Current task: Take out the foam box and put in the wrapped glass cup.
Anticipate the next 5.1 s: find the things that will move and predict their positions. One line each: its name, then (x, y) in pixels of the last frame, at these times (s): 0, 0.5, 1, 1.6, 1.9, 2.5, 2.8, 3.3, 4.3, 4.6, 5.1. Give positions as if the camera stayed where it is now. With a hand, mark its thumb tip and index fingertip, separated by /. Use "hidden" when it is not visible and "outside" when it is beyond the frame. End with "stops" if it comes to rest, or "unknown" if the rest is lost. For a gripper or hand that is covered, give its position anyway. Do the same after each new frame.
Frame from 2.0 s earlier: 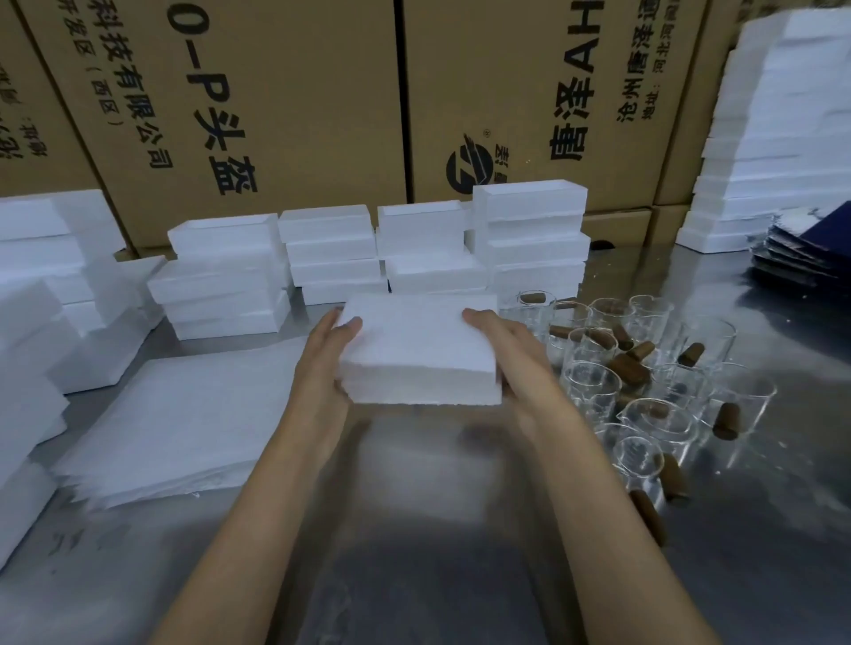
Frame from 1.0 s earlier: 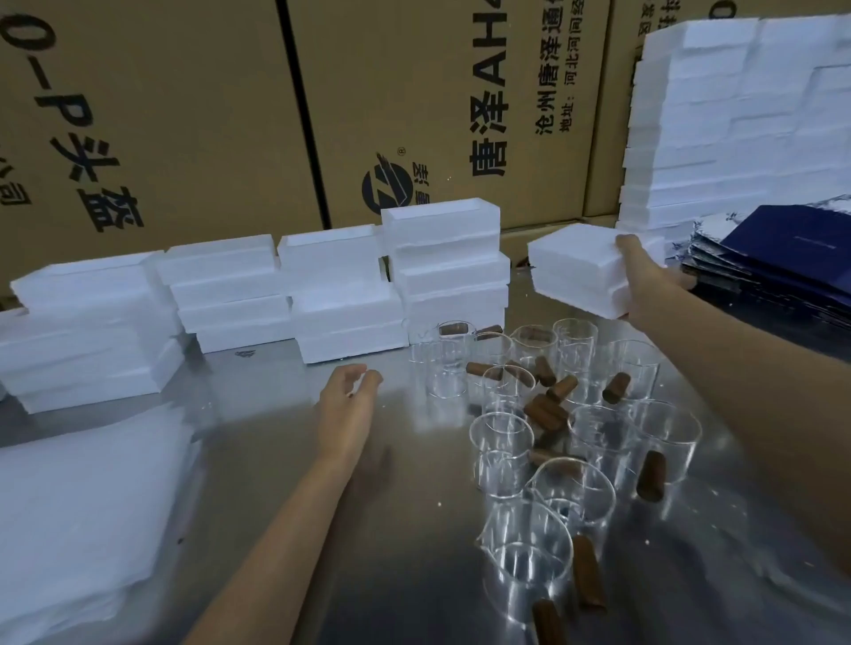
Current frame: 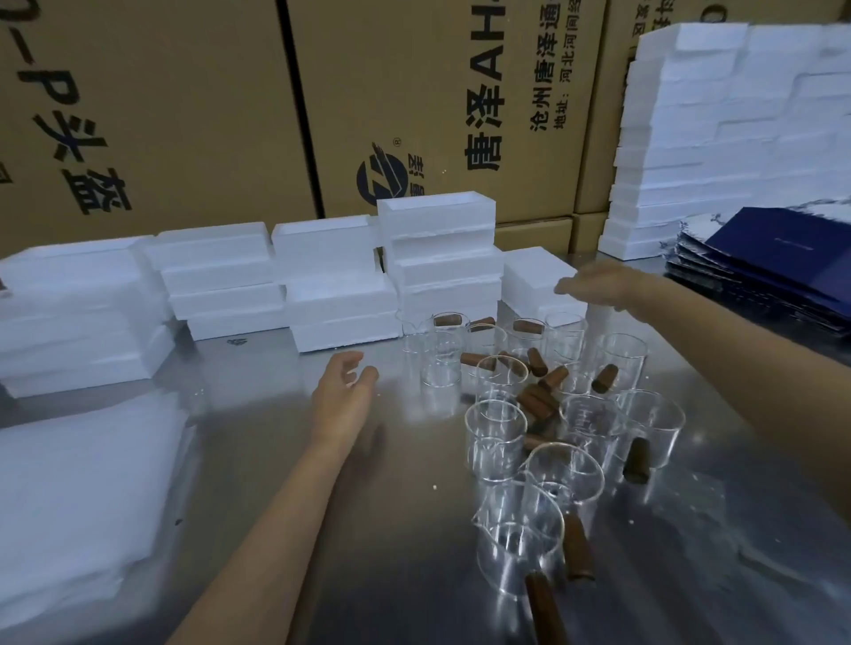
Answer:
white foam tray: (436, 214) (436, 214) (431, 208) (319, 377) (283, 447) (133, 513) stops
glass cup with wooden handle: (443, 364) (443, 364) (443, 364) (443, 364) (443, 364) (422, 353) (354, 306) (250, 382) (257, 427) (270, 428) (252, 416)
bubble wrap sheet: (82, 495) (82, 495) (82, 495) (82, 495) (82, 495) (82, 495) (82, 495) (63, 483) (250, 403) (270, 379) (289, 390)
left hand: (368, 370)/(364, 355) (346, 382)/(343, 358) (400, 243)/(395, 219) (275, 370)/(271, 361) (252, 447)/(246, 420) (207, 425)/(210, 381) (88, 454)/(88, 432) (72, 447)/(102, 439) (202, 401)/(211, 414) (253, 428)/(269, 429) (153, 394)/(182, 382)
right hand: (556, 284)/(577, 287) (426, 264)/(454, 247) (492, 218)/(485, 208) (409, 331)/(410, 344) (461, 348)/(473, 349) (444, 346)/(449, 336) (382, 312)/(385, 313) (267, 418)/(265, 425) (264, 444)/(279, 452) (272, 423)/(287, 441) (273, 430)/(267, 439)

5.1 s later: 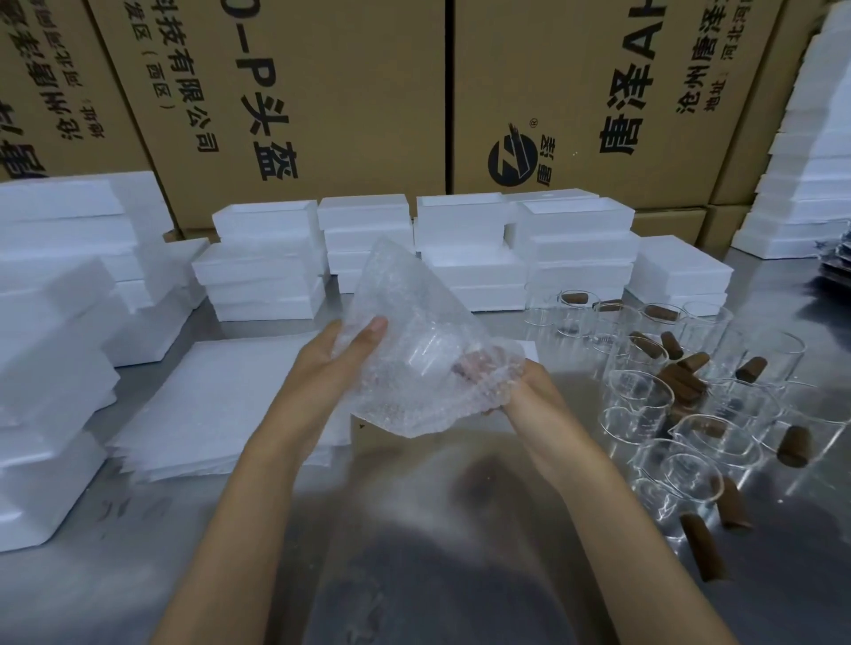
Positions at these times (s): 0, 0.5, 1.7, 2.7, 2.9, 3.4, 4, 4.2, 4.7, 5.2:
white foam tray: (521, 356) (521, 356) (521, 356) (521, 356) (521, 356) (521, 356) (521, 356) (521, 356) (521, 356) (476, 376)
glass cup with wooden handle: (432, 351) (440, 344) (413, 368) (451, 405) (452, 406) (439, 409) (432, 410) (439, 407) (437, 408) (420, 362)
bubble wrap sheet: (423, 343) (448, 344) (424, 348) (455, 378) (455, 385) (439, 409) (432, 410) (442, 407) (437, 408) (420, 360)
left hand: (386, 317)/(387, 315) (446, 341)/(442, 329) (404, 323)/(427, 328) (426, 383)/(429, 368) (414, 382)/(428, 365) (425, 378)/(438, 391) (418, 381)/(422, 391) (409, 378)/(415, 384) (436, 385)/(433, 384) (435, 371)/(413, 359)
right hand: (458, 362)/(452, 369) (445, 370)/(432, 364) (420, 372)/(409, 382) (485, 362)/(497, 352) (491, 349)/(497, 338) (470, 401)/(437, 404) (449, 419)/(429, 407) (476, 394)/(465, 364) (465, 415)/(443, 402) (509, 379)/(504, 396)

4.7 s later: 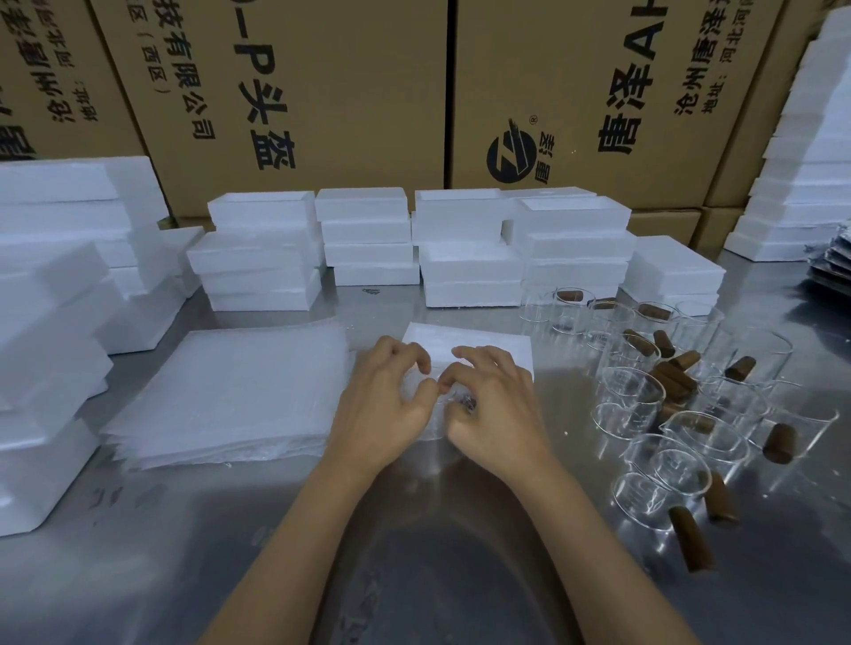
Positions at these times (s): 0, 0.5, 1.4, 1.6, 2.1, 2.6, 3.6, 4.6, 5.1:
white foam tray: (468, 351) (468, 370) (456, 394) (448, 389) (447, 378) (446, 380) (446, 387) stops
glass cup with wooden handle: (432, 402) (416, 356) (421, 369) (422, 364) (423, 356) (423, 356) (423, 356) hidden hidden
bubble wrap sheet: (432, 402) (416, 353) (421, 366) (422, 360) (420, 353) (420, 353) (420, 353) hidden hidden
white foam lid: (471, 261) (471, 261) (471, 261) (471, 261) (471, 261) (459, 249) (446, 284) (447, 348) (444, 345)
left hand: (432, 379)/(429, 377) (431, 364)/(410, 352) (434, 378)/(418, 363) (424, 352)/(413, 342) (442, 285)/(436, 251) (425, 253)/(419, 243) (379, 297)/(368, 278) (386, 340)/(381, 353) (377, 338)/(379, 318)
right hand: (460, 409)/(438, 396) (504, 374)/(498, 390) (496, 375)/(493, 399) (500, 369)/(489, 385) (497, 361)/(494, 380) (498, 361)/(490, 376) (529, 306)/(521, 302) (515, 341)/(513, 349) (508, 343)/(514, 351)

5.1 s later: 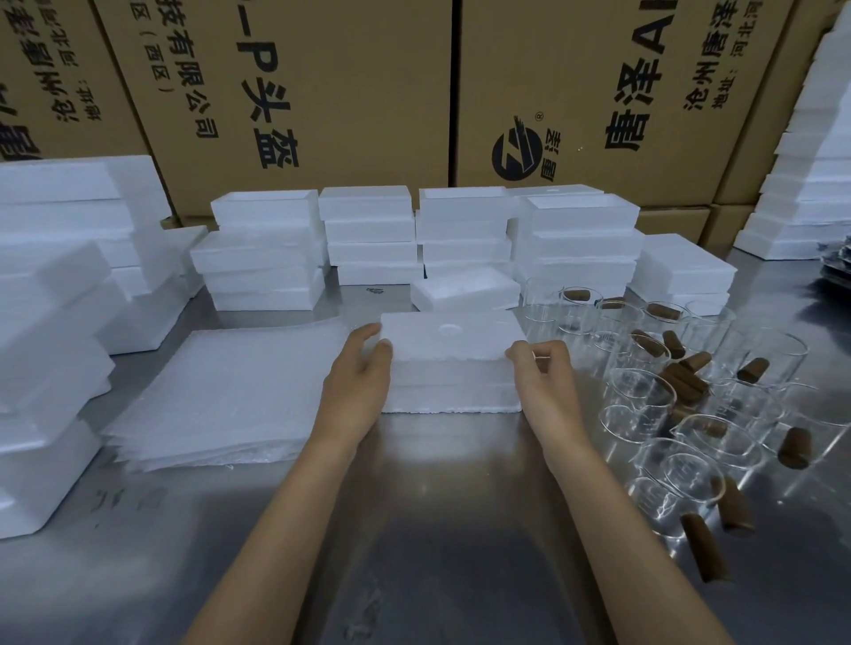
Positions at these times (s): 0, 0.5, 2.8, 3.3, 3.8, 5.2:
white foam tray: (449, 394) (449, 394) outside (25, 249) stops
white foam lid: (449, 346) (453, 345) outside (23, 201) stops
right hand: (514, 344)/(520, 352) (507, 349)/(520, 360) outside/(29, 222) (25, 173)/(113, 247) (190, 228)/(198, 268) (482, 365)/(472, 369)

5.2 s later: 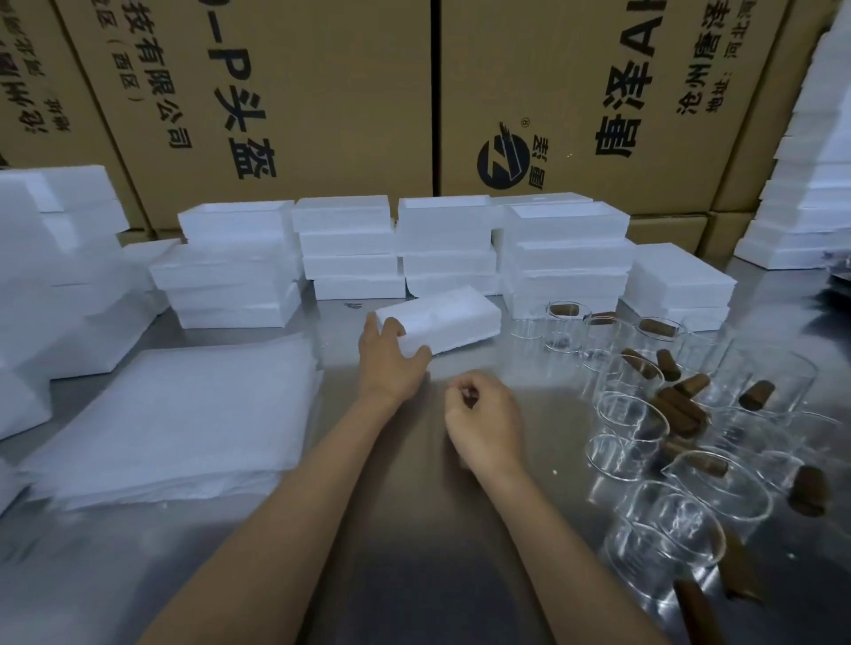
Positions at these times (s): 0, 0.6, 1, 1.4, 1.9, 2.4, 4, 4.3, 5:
white foam tray: (439, 321) (401, 375) (408, 420) (406, 434) (407, 441) (368, 422) stops
glass cup with wooden handle: (662, 539) (662, 539) (662, 539) (649, 531) (538, 467) (504, 469) (369, 373) (378, 384) (349, 397)
bubble wrap sheet: (179, 415) (179, 415) (179, 415) (179, 415) (179, 415) (198, 398) (379, 361) (398, 388) (399, 402)
left hand: (424, 346)/(405, 338) (366, 385)/(360, 382) (358, 408)/(362, 400) (357, 412)/(361, 401) (362, 409)/(363, 387) (243, 401)/(250, 404) (285, 346)/(269, 300) (326, 359)/(324, 338) (371, 393)/(349, 355)
right hand: (457, 389)/(446, 394) (461, 416)/(467, 393) (500, 422)/(500, 406) (621, 488)/(596, 436) (519, 427)/(501, 423) (514, 432)/(545, 492) (417, 409)/(395, 423) (432, 429)/(427, 428) (396, 422)/(385, 409)

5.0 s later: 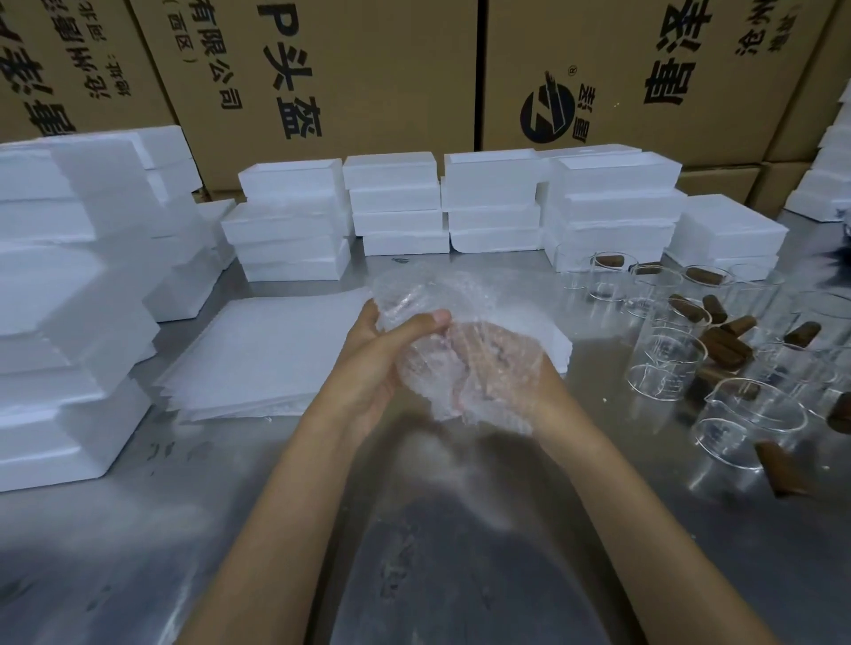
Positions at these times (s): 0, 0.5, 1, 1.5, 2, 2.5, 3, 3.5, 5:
white foam tray: (543, 339) (543, 339) (543, 339) (543, 339) (543, 339) (543, 339) (543, 339) (484, 352) (461, 342)
glass cup with wooden handle: (428, 326) (442, 332) (490, 376) (486, 385) (468, 388) (485, 393) (485, 379) (428, 298) (430, 332)
bubble wrap sheet: (455, 343) (466, 299) (504, 350) (493, 359) (469, 381) (489, 390) (488, 380) (433, 294) (426, 329)
left hand: (451, 320)/(418, 294) (445, 306)/(439, 291) (522, 415)/(483, 346) (467, 365)/(472, 366) (442, 334)/(454, 350) (470, 367)/(451, 391) (516, 398)/(490, 394) (445, 318)/(421, 282) (322, 246)/(299, 188)
right hand: (464, 352)/(462, 335) (483, 320)/(475, 311) (512, 331)/(523, 341) (495, 328)/(516, 323) (487, 361)/(505, 395) (508, 344)/(491, 371) (543, 320)/(516, 322) (524, 344)/(521, 345) (518, 327)/(526, 308)

